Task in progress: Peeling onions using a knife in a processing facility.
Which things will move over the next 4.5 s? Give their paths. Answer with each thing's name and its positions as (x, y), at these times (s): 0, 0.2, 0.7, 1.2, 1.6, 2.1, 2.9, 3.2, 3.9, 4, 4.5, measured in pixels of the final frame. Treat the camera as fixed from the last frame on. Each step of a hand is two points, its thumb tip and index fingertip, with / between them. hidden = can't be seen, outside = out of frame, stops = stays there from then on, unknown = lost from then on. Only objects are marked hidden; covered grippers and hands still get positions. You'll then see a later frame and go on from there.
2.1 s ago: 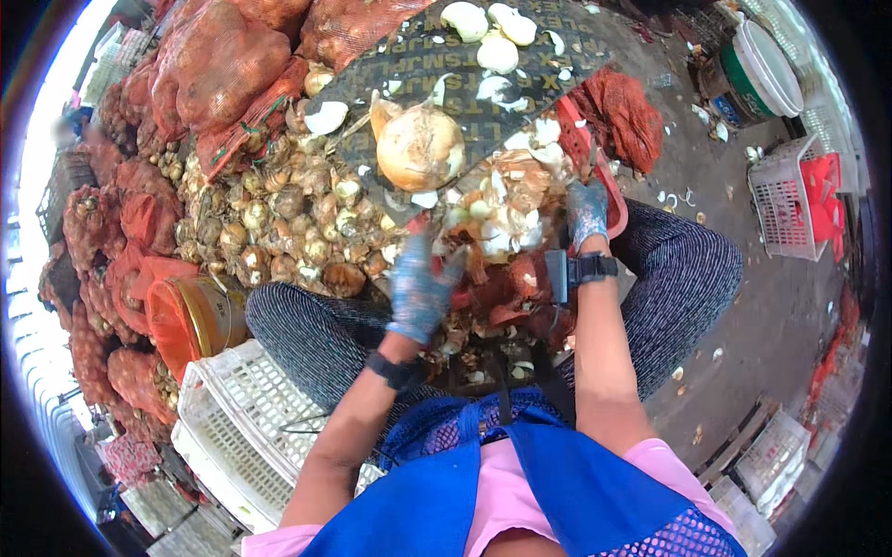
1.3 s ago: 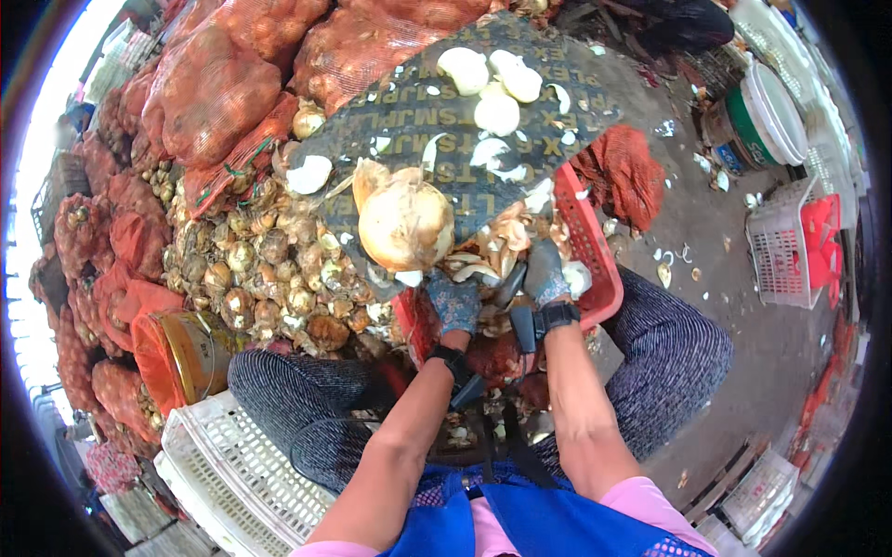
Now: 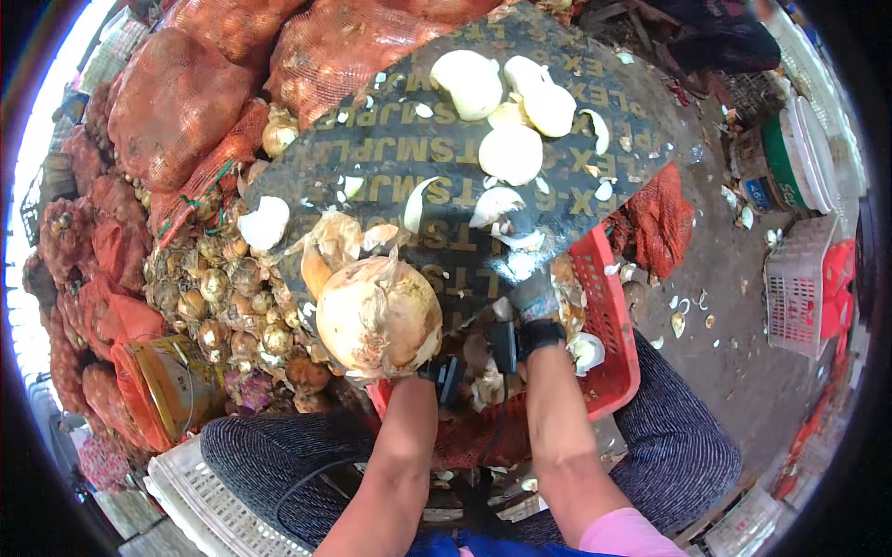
large yellow onion: (378, 316) (378, 316) (378, 316) (378, 316) (378, 316) (379, 302) (389, 335) (400, 342) (346, 379) (348, 379) (353, 386)
small knife: hidden hidden hidden hidden hidden hidden (555, 376) (500, 313) (466, 379) (450, 382) (415, 327)
red plastic basket: (523, 341) (523, 341) (523, 341) (523, 341) (523, 341) (515, 354) (517, 447) stops
bunch of onion peels: (484, 355) (479, 362) (508, 333) (469, 346) (478, 379) (418, 456) stops
left hand: (431, 305)/(423, 292) (432, 299)/(424, 286) (472, 323)/(452, 304) (470, 293)/(460, 279) (454, 391)/(430, 353) (425, 333)/(336, 259) (431, 372)/(349, 285) (436, 385)/(348, 286) (371, 396)/(315, 327) (377, 398)/(318, 326) (397, 412)/(321, 335)
right hand: (498, 266)/(493, 245) (499, 253)/(496, 234) (558, 295)/(558, 283) (496, 255)/(496, 254) (531, 273)/(524, 280) (492, 255)/(485, 249) (500, 403)/(506, 384) (489, 340)/(482, 314) (432, 414)/(453, 371) (411, 415)/(440, 369) (388, 372)/(413, 335)

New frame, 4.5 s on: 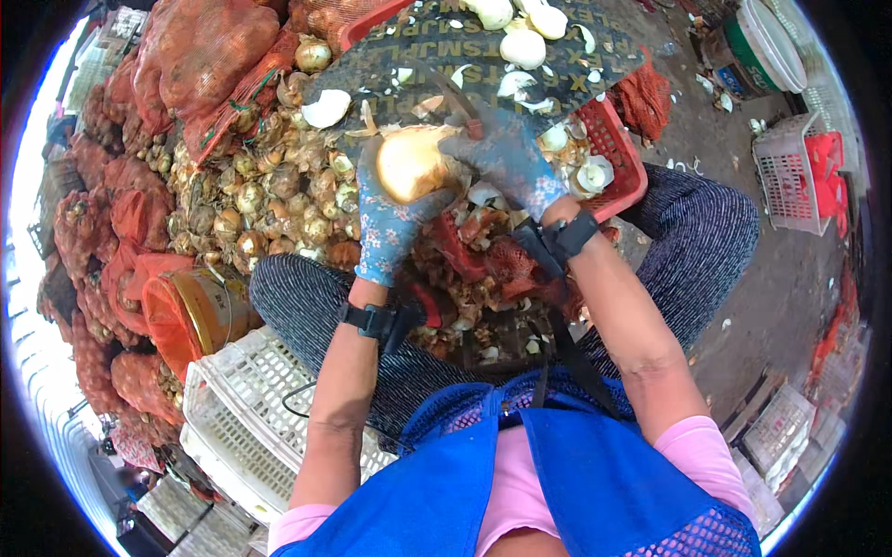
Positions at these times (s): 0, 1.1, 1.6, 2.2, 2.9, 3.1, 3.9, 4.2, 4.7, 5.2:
large yellow onion: (417, 164) (430, 150) (434, 133) (410, 158) (416, 161) (420, 160) (420, 158) (427, 160) (432, 163) (420, 156)
small knife: (464, 109) (462, 156) (466, 127) (472, 156) (461, 163) (464, 161) (490, 136) (471, 161) (471, 167) (490, 137)
round white onion slice: hidden hidden hidden (480, 111) (498, 128) stops
left hand: (454, 193)/(385, 138) (472, 182)/(401, 125) (467, 160)/(403, 114) (417, 181)/(373, 140) (437, 188)/(383, 140) (447, 190)/(387, 139) (446, 177)/(386, 140) (459, 185)/(392, 140) (468, 188)/(393, 144) (441, 173)/(391, 125)
right hand: (447, 143)/(461, 126) (499, 191)/(498, 177) (493, 161)/(491, 150) (482, 158)/(485, 159) (493, 194)/(487, 171) (494, 195)/(487, 174) (490, 179)/(497, 175) (490, 196)/(497, 189) (498, 209)/(504, 185) (486, 178)/(492, 182)

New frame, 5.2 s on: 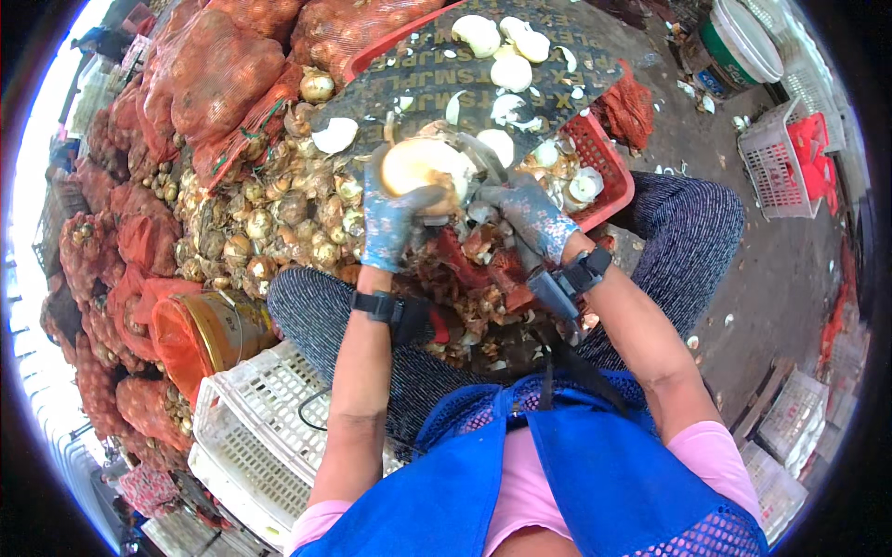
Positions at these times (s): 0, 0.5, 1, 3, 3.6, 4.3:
large yellow onion: (424, 174) (413, 176) (410, 175) (461, 177) (427, 179) (422, 176)
small knife: (485, 156) (470, 170) (458, 171) (501, 185) (481, 154) (479, 158)
left hand: (443, 190)/(395, 149) (407, 191)/(385, 143) (408, 173)/(389, 144) (492, 202)/(429, 157) (422, 192)/(397, 149) (409, 185)/(395, 143)
right hand: (484, 194)/(489, 198) (496, 187)/(492, 175) (499, 188)/(488, 170) (503, 218)/(502, 226) (501, 189)/(496, 168) (486, 184)/(474, 172)

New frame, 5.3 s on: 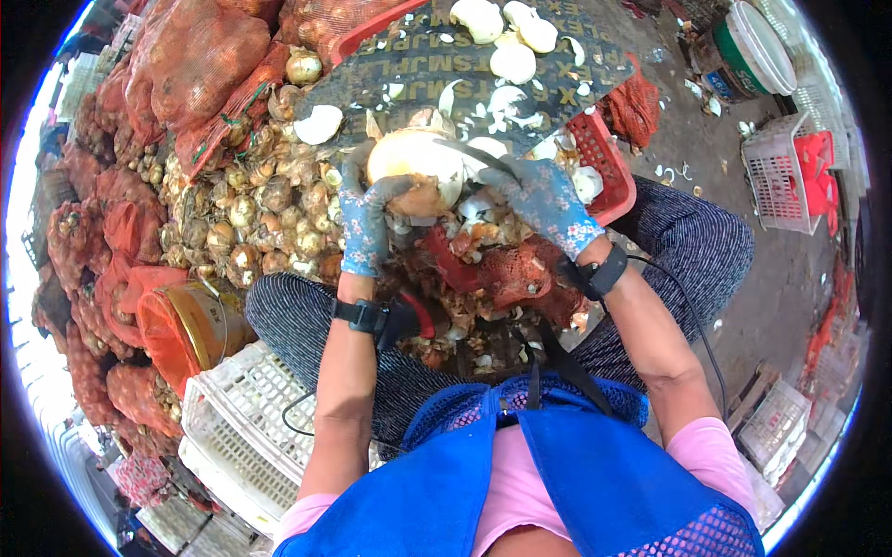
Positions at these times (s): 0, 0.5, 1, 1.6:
large yellow onion: (415, 171) (414, 168) (416, 178) (434, 182)
small knife: (478, 156) (486, 150) (466, 140) (467, 123)
left hand: (403, 180)/(382, 145) (401, 172)/(377, 149) (428, 170)/(380, 133) (450, 202)/(411, 137)
right hand: (495, 174)/(500, 160) (487, 184)/(484, 196) (448, 173)/(450, 139) (444, 155)/(455, 147)

